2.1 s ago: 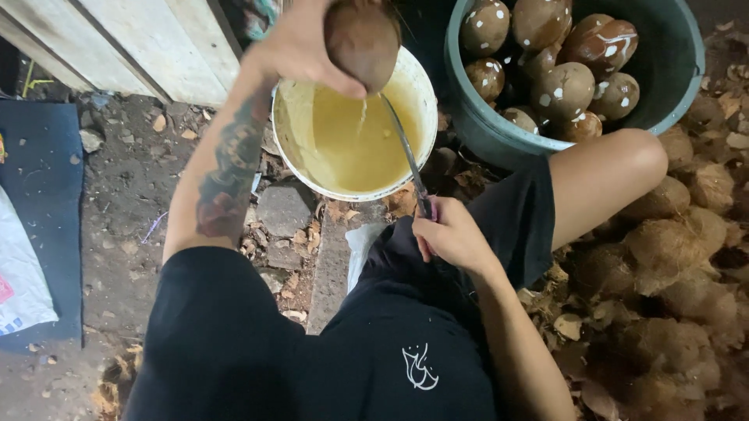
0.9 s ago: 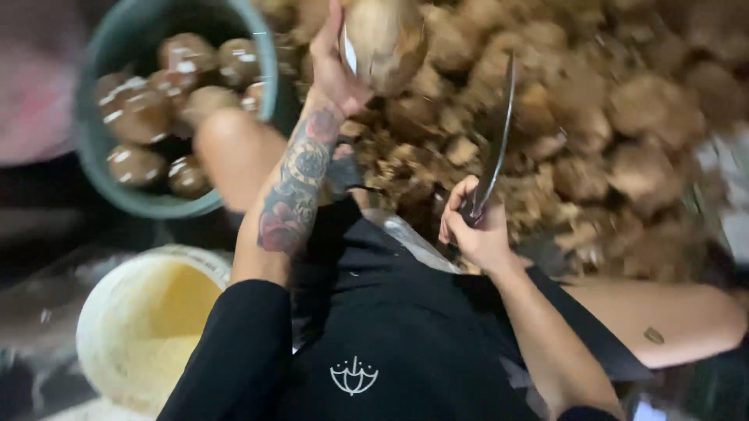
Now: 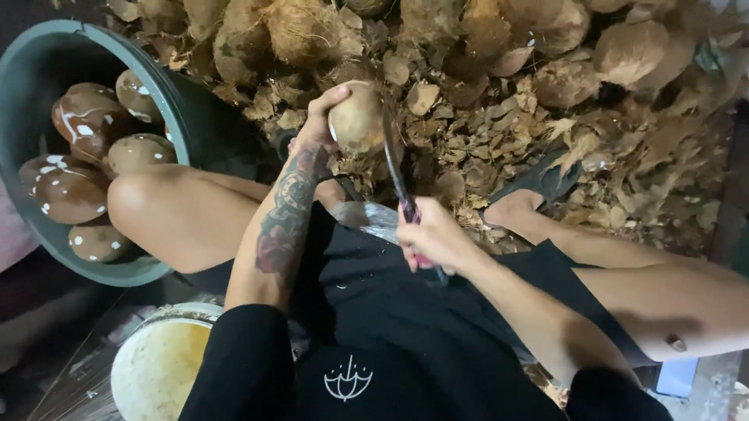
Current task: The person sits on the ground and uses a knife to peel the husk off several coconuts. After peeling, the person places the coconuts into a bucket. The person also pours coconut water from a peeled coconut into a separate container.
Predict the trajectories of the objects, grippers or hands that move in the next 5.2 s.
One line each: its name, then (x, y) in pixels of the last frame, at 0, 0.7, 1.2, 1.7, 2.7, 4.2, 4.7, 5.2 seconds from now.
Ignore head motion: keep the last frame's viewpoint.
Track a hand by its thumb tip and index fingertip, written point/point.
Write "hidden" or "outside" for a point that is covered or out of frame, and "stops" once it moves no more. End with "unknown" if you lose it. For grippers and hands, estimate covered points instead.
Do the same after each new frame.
smooth brown peeled coconut: (360, 117) (352, 117) (362, 122) (365, 119) (364, 121) (366, 134) (369, 141) (371, 132)
curved knife with purple handle: (397, 175) (439, 163) (426, 173) (428, 180) (401, 154) (464, 152) (415, 167) (419, 200)
left hand: (349, 93)/(368, 88) (316, 86)/(364, 77) (339, 96)/(362, 81) (336, 89)/(365, 85) (349, 97)/(367, 102) (351, 107)/(368, 108) (350, 122)/(384, 102) (360, 105)/(375, 112)
right hand: (400, 237)/(408, 241) (427, 221)/(431, 229) (419, 215)/(420, 219) (416, 210)/(418, 221) (432, 212)/(435, 221) (428, 230)/(434, 234) (414, 225)/(419, 230) (416, 234)/(424, 221)

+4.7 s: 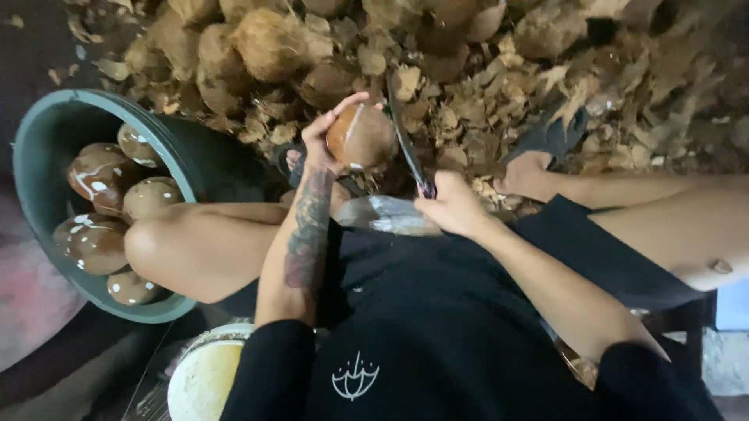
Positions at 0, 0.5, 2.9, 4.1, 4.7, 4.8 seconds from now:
smooth brown peeled coconut: (360, 136) (362, 127) (110, 251) hidden hidden hidden
curved knife with purple handle: (408, 150) (416, 181) hidden (445, 137) (457, 124) (457, 123)
left hand: (336, 120)/(367, 94) (344, 102)/(362, 106) (134, 296)/(90, 267) (178, 37)/(203, 28) (276, 80)/(268, 18) (287, 74)/(252, 5)
right hand: (421, 208)/(427, 212) (422, 216)/(427, 201) (119, 227)/(131, 212) outside (445, 165)/(476, 135) (455, 166)/(475, 135)

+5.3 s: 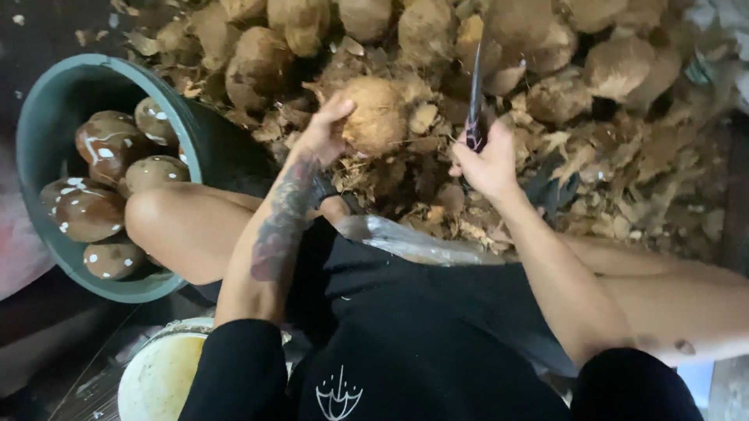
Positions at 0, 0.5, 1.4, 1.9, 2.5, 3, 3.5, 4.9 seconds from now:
curved knife with purple handle: (475, 94) (437, 163) (488, 114) (588, 104) (622, 146) (507, 142) (407, 197) (466, 298)
fibrous tan coconut: (372, 116) (377, 141) (406, 172) (413, 166) (359, 121) (367, 139) stops
tuft of coconut husk fiber: hidden hidden (440, 126) (520, 97) (576, 147) (576, 164) stops
left hand: (356, 102)/(357, 84) (354, 115)/(375, 121) (398, 175)/(432, 136) (396, 164)/(425, 133) (328, 94)/(360, 85) (337, 111)/(375, 114) (344, 115)/(372, 116) (344, 108)/(369, 111)
right hand: (459, 144)/(461, 143) (431, 210)/(434, 225) (438, 138)/(446, 138) (547, 89)/(554, 96) (599, 153)/(612, 156) (451, 179)/(461, 190) (414, 236)/(419, 244) (404, 244)/(411, 254)

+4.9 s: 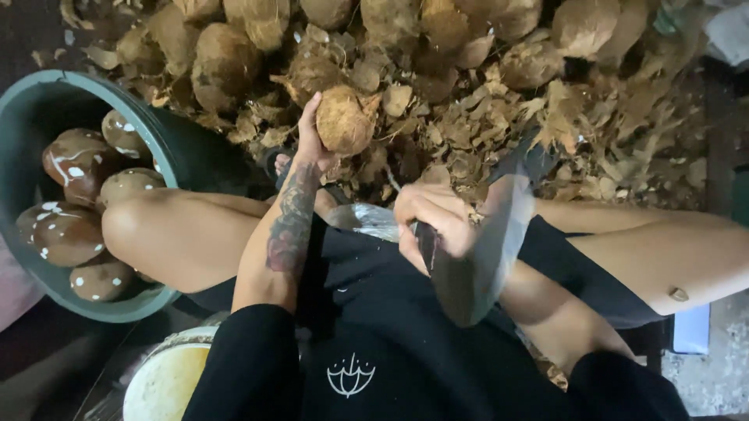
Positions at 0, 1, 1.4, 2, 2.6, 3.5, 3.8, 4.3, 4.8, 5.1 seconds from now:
curved knife with purple handle: (462, 263) (388, 164) (393, 163) (378, 151) (413, 174) (456, 134) (418, 176) (386, 156) (434, 191) (408, 131)
fibrous tan coconut: (345, 119) (355, 134) (342, 126) (345, 123) (344, 127) (346, 124) (345, 120) (342, 116) (344, 116) (336, 96)
left hand: (318, 89)/(345, 92) (332, 108)/(348, 107) (318, 103)/(340, 100) (327, 101)/(343, 98) (325, 98)/(348, 98) (319, 95)/(346, 95) (312, 95)/(342, 93) (318, 98)/(342, 94) (319, 95)/(340, 96) (303, 92)/(327, 90)
right hand: (394, 218)/(402, 227) (400, 224)/(405, 228) (404, 212)/(408, 215) (397, 200)/(405, 215) (406, 205)/(410, 212) (413, 194)/(423, 210) (409, 208)/(412, 215) (404, 206)/(411, 194) (419, 198)/(417, 201) (412, 198)/(420, 208)

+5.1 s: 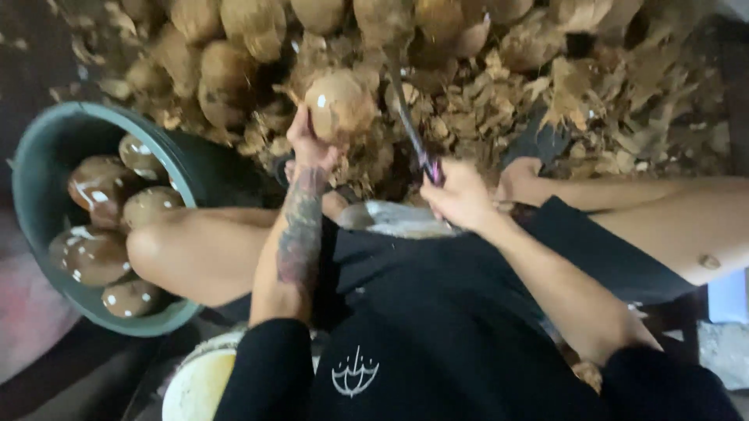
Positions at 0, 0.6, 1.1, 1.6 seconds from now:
curved knife with purple handle: (413, 131) (418, 127) (413, 161) (423, 176)
fibrous tan coconut: (339, 106) (346, 118) (337, 125) (344, 134)
left hand: (308, 106)/(330, 101) (313, 112)/(333, 104) (293, 108)/(328, 97) (321, 123)/(328, 112)
right hand: (424, 197)/(433, 205) (422, 185)/(432, 202) (423, 206)/(430, 215) (428, 212)/(435, 221)

